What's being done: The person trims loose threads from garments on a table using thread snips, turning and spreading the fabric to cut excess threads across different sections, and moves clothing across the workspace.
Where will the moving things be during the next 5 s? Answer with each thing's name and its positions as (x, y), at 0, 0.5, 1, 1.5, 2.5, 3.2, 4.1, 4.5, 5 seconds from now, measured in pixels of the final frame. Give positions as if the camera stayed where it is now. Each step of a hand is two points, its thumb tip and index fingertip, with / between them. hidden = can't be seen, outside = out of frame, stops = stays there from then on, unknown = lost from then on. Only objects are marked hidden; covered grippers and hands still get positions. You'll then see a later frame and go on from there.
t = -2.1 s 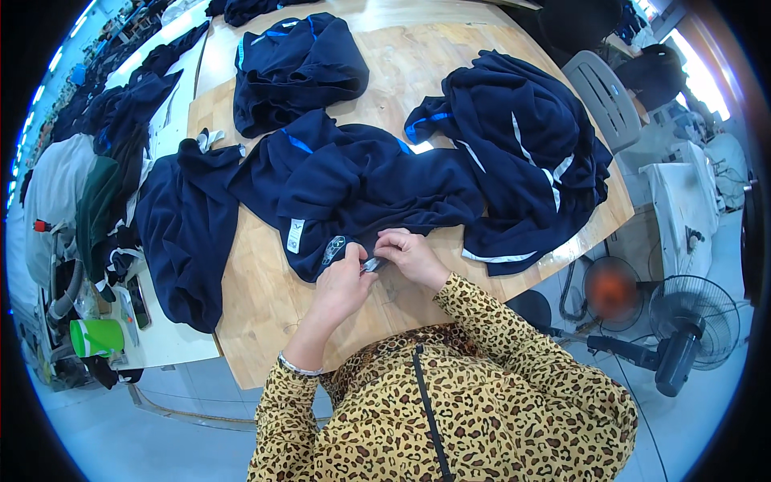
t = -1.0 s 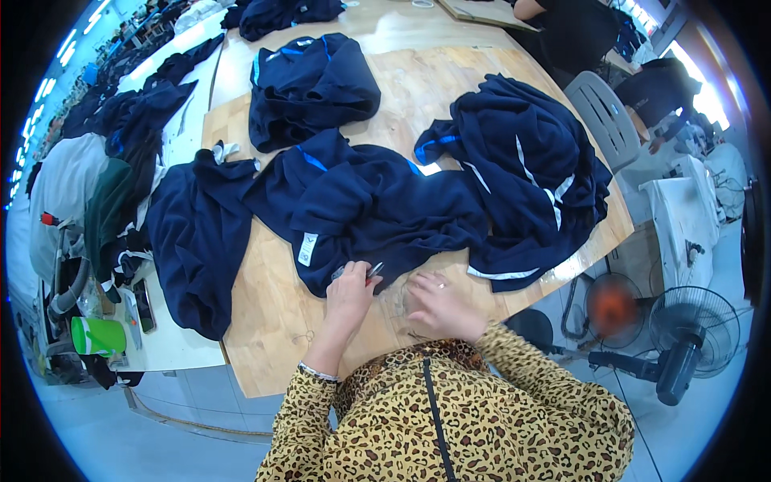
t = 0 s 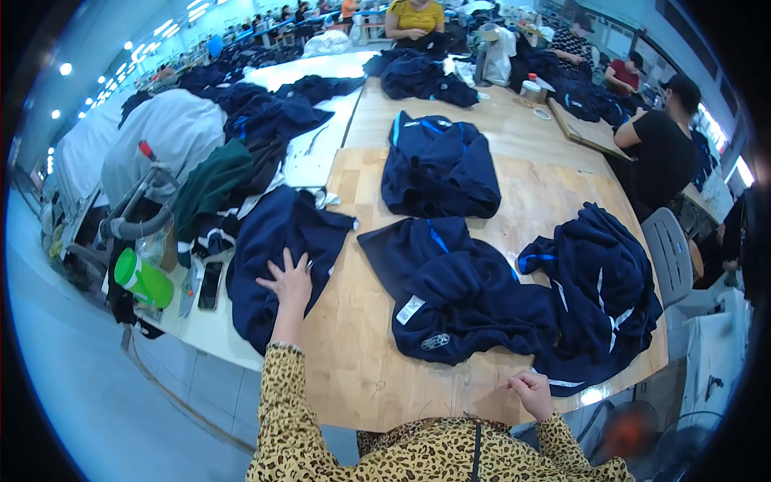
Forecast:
plain navy garment: (279, 263) (306, 289) stops
folded navy garments with blue trim: (440, 166) (440, 166) (436, 168) (371, 170) (369, 177) stops
left hand: (308, 270)/(303, 257) (373, 215)/(373, 205) (436, 196)/(434, 189) (368, 201)/(365, 197) (426, 339)/(422, 321) (407, 328)/(401, 323) (449, 353)/(447, 348) (419, 334)/(418, 323) (425, 338)/(431, 327)
right hand: (510, 381)/(510, 385) (633, 307)/(653, 291) (593, 302)/(625, 285) (602, 271)/(614, 258) (452, 373)/(453, 370) (445, 377)/(443, 375) (464, 350)/(451, 345) (484, 344)/(475, 336) (480, 361)/(473, 348)

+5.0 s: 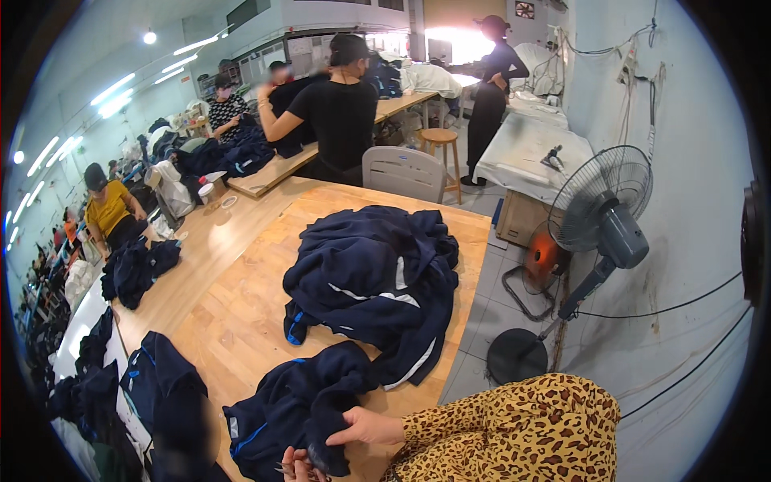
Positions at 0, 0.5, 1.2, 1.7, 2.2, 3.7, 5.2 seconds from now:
metal thread snips: (287, 470) (304, 465) (330, 456) (319, 451) (309, 447) (338, 441) (313, 437)
left hand: (295, 458)/(291, 447) (348, 461)/(338, 455) (336, 438)/(329, 434) (327, 429)/(325, 426) (319, 438)/(320, 434) (334, 433)/(326, 429) (326, 424)/(331, 427)
right hand: (330, 437)/(319, 433) (339, 404)/(335, 398) (352, 403)/(346, 394) (358, 396)/(356, 402) (340, 416)/(325, 413) (340, 421)/(337, 425) (347, 407)/(345, 411)

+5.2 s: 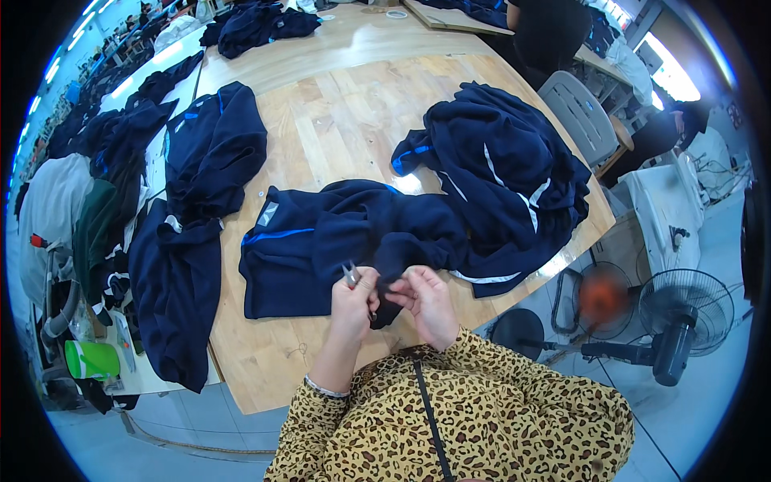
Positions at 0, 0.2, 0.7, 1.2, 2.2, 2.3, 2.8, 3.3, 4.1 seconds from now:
metal thread snips: (352, 276) (350, 278) (348, 279) (358, 286) (353, 289) (373, 295) (378, 284) stops
left hand: (377, 272)/(378, 279) (373, 271)/(375, 279) (375, 272)/(376, 276) (381, 288)/(381, 281) (370, 298)/(354, 272) (381, 307)/(364, 276) (382, 298)/(367, 282) (382, 297)/(367, 279) (387, 300)/(370, 282)
right hand: (411, 272)/(407, 274) (404, 274)/(404, 266) (404, 279)/(394, 269) (412, 276)/(408, 264) (396, 267)/(391, 266) stops

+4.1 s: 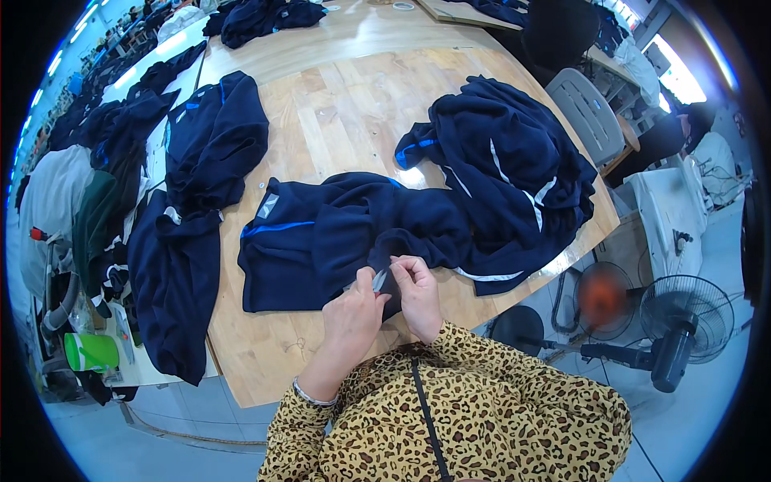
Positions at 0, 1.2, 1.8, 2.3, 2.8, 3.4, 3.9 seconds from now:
metal thread snips: (378, 282) (348, 283) (342, 285) (333, 271) (348, 267) (362, 273) (361, 282)
left hand: (387, 296)/(370, 277) (367, 282)/(368, 288) (361, 281)/(363, 286) (357, 267)/(362, 268) (371, 265)/(373, 267) (380, 274)/(381, 279) (377, 283)/(378, 287)
right hand: (395, 265)/(393, 264) (375, 292)/(369, 274) (376, 288)/(365, 276) (393, 268)/(395, 244) (398, 274)/(397, 253) (397, 282)/(388, 265) (387, 290)/(376, 277)

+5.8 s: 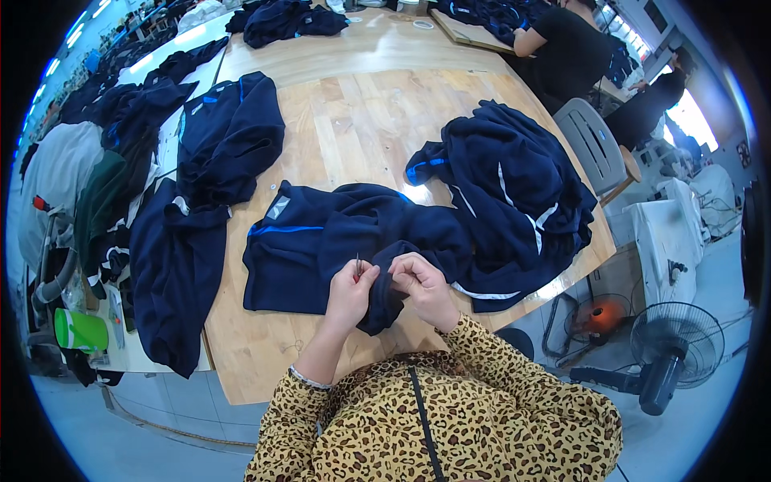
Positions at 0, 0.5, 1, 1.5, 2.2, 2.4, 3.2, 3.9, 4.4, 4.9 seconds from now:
metal thread snips: (358, 269) (380, 285) (383, 283) (383, 283) (324, 272) (326, 268) (335, 294) (328, 286) (341, 284) hidden
left hand: (376, 268)/(373, 274) (386, 294)/(372, 279) (385, 294)/(371, 280) (385, 293)/(373, 279) (345, 274)/(345, 262) (347, 266)/(346, 257) (354, 290)/(355, 293) (348, 284)/(350, 280) (354, 280)/(349, 280) (388, 283)/(381, 272)
right hand: (398, 273)/(398, 276) (395, 263)/(392, 265) (395, 264)/(392, 267) (394, 266)/(391, 269) (431, 253)/(427, 252) (385, 289)/(377, 283) (392, 273)/(376, 265) (422, 243)/(410, 242) (423, 247)/(411, 246) (414, 257)/(411, 255)

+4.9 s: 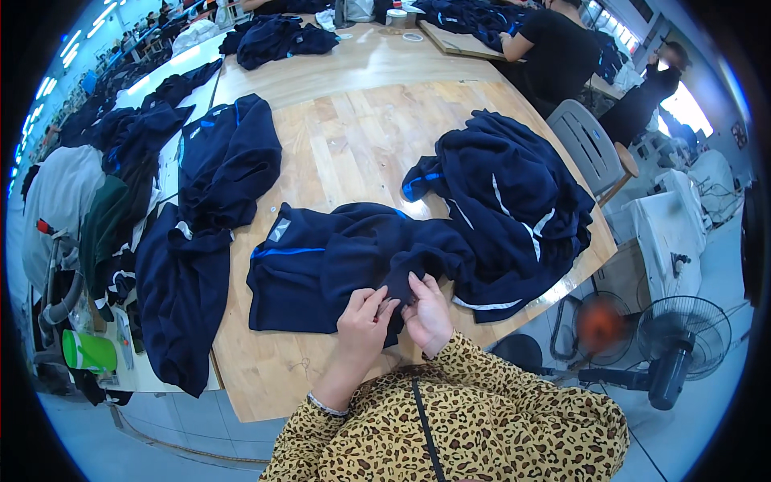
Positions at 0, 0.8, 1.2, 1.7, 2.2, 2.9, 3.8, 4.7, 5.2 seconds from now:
metal thread snips: hidden hidden (356, 275) (346, 275) (320, 297) (369, 297) (370, 293) (302, 290) (301, 290)
left hand: (391, 300)/(384, 289) (368, 288)/(366, 292) (369, 275)/(369, 280) (364, 272)/(367, 276) (339, 286)/(329, 282) (377, 313)/(366, 289) (374, 305)/(360, 289) (293, 281)/(304, 267) (292, 280)/(303, 270)
right hand: (415, 273)/(412, 271) (409, 280)/(416, 270) (372, 296)/(365, 272) (378, 284)/(375, 278) (388, 270)/(385, 275) (387, 271)/(385, 278) (381, 275)/(382, 280) (366, 355)/(370, 351) (409, 353)/(409, 350)

